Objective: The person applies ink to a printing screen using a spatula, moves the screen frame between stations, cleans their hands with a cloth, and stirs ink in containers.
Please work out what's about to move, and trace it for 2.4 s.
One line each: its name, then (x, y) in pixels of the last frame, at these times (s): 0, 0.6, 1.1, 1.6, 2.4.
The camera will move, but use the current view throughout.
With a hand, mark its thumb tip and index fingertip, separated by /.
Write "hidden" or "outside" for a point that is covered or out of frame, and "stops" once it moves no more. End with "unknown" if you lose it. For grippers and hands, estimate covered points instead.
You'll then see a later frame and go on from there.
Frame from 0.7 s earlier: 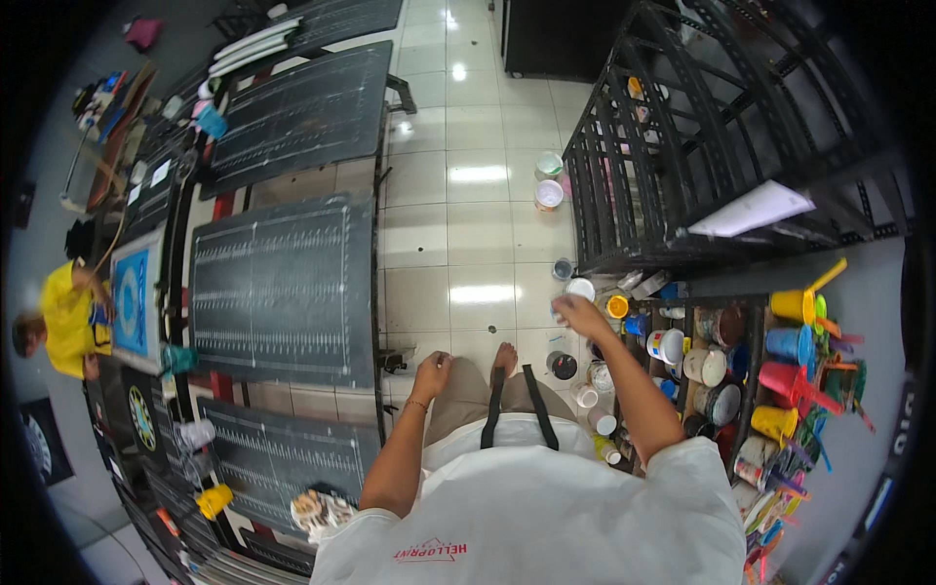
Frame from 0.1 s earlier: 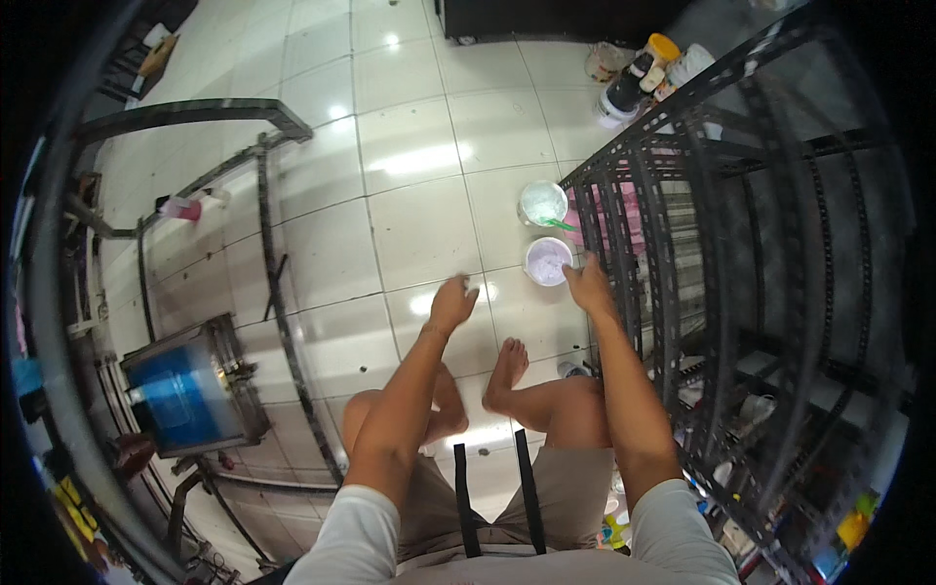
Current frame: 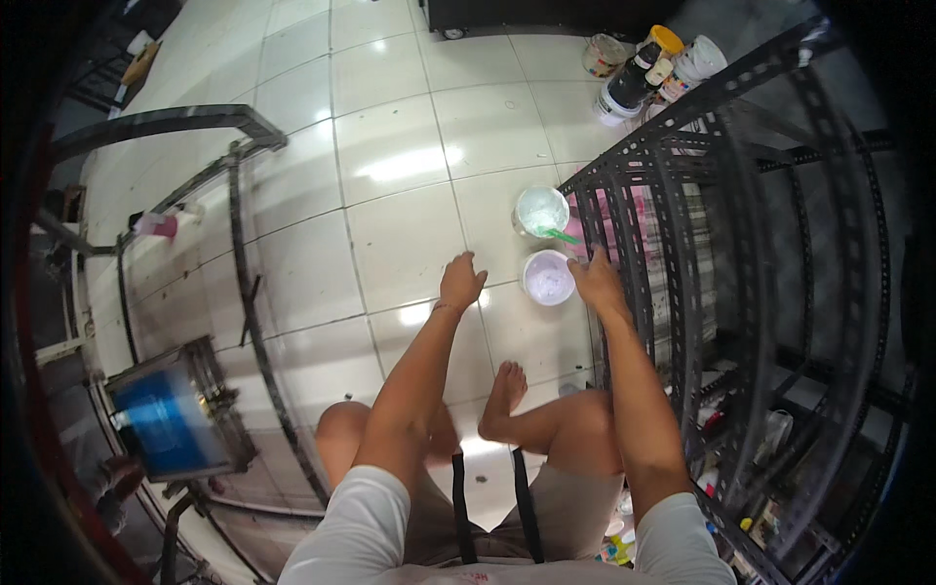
white tub of pale mint ink: (541, 214) (545, 212) (476, 216) hidden hidden
green plastic spatula: (557, 235) (566, 235) (531, 254) hidden hidden
left hand: (486, 277)/(471, 258) (543, 238)/(527, 202) (472, 266)/(429, 202) unknown
right hand: (568, 265)/(593, 251) (579, 243)/(586, 240) (567, 268)/(585, 275) unknown

